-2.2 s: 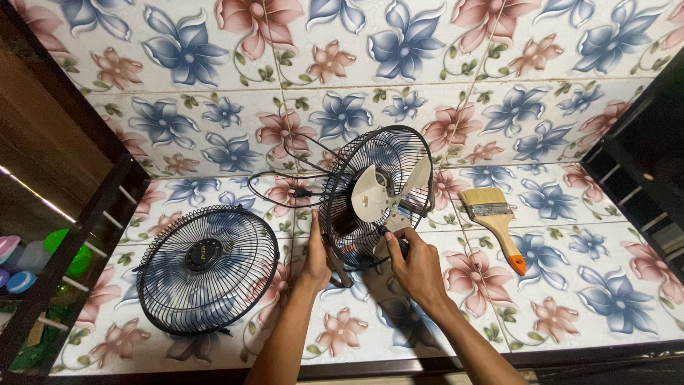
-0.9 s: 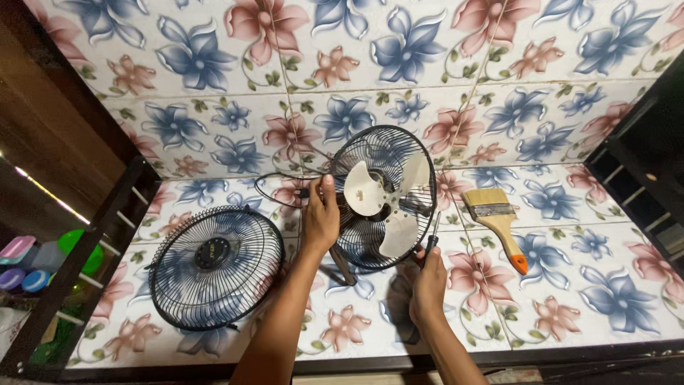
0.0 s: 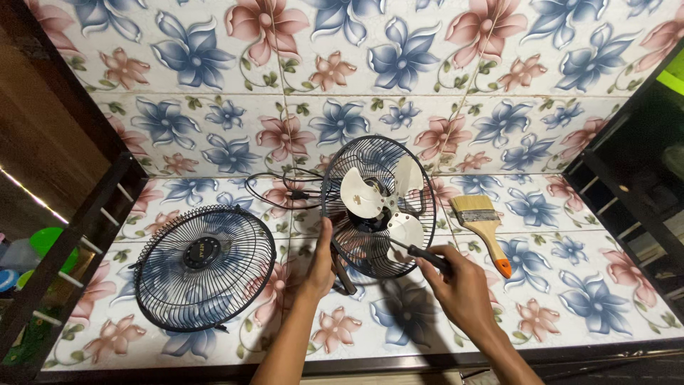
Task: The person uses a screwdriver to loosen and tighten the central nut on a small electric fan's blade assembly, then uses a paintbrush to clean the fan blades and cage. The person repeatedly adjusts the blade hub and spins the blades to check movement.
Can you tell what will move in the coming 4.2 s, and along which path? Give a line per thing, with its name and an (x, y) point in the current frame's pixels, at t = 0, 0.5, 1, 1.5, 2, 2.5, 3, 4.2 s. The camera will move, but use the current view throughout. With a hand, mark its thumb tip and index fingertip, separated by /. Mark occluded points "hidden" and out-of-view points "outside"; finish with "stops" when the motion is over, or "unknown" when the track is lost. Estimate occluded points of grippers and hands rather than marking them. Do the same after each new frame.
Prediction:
black-handled screwdriver: (420, 253) (403, 242) (402, 236) (399, 231) stops
left hand: (322, 224)/(330, 219) (336, 230)/(346, 226) (336, 230)/(348, 225) (337, 230)/(347, 229) (338, 233)/(349, 233) (339, 235)/(346, 234) (341, 234)/(350, 237) (386, 228)/(398, 242)
right hand: (422, 264)/(430, 258) (406, 248)/(413, 246) (399, 242)/(409, 236) (396, 235)/(406, 232) (393, 231)/(407, 246) (389, 233)/(400, 228) (383, 231)/(409, 239) (395, 227)/(407, 210)

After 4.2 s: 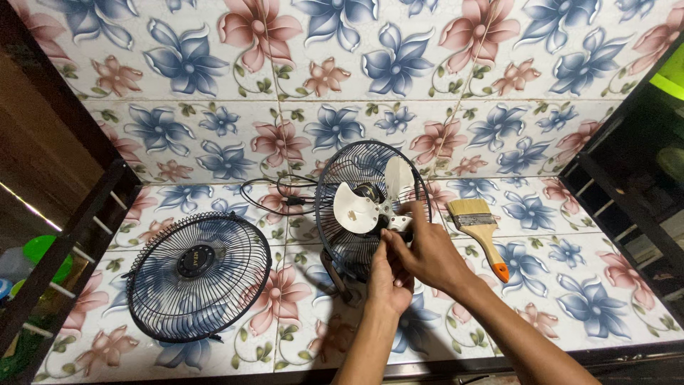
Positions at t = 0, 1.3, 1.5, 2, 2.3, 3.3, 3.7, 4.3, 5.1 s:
black-handled screwdriver: (391, 234) (395, 236) (394, 236) (390, 237) (391, 234) (392, 235) (388, 237) (389, 233) (437, 259)
left hand: (382, 235)/(394, 248) (385, 243)/(408, 235) (387, 238)/(409, 229) (384, 239)/(407, 235) (386, 243)/(407, 231) (369, 254)/(367, 243) (356, 241)/(360, 245) (357, 235)/(361, 239) (357, 237)/(359, 239)
right hand: (391, 234)/(402, 217) (401, 236)/(408, 229) (398, 243)/(404, 231) (396, 244)/(401, 234) (397, 233)/(406, 231) (398, 235)/(405, 226) (397, 235)/(408, 239) (389, 236)/(395, 227) (447, 266)/(451, 259)

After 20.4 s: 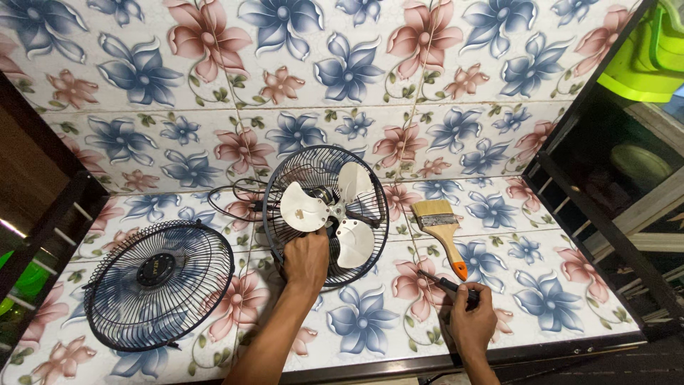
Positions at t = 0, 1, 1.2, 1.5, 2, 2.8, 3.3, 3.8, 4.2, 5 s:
black-handled screwdriver: (448, 284) (447, 286) (447, 287) (455, 284) (465, 277) (350, 241) (346, 243) (340, 243) (342, 242) (335, 241)
left hand: (315, 241)/(317, 239) (315, 244)/(316, 247) (315, 244)/(316, 245) (314, 248)/(316, 246) (341, 294)/(341, 286) (329, 253)/(328, 240) (330, 254)/(326, 240) (332, 255)/(326, 241) (332, 256)/(327, 242) (334, 253)/(338, 241)
right hand: (462, 286)/(466, 288) (461, 286)/(466, 289) (461, 288)/(466, 290) (469, 287)/(473, 287) (479, 284)/(483, 281) (344, 244)/(348, 234) (346, 247)/(351, 239) (350, 247)/(354, 238) (348, 246)/(353, 237) (341, 253)/(339, 237)

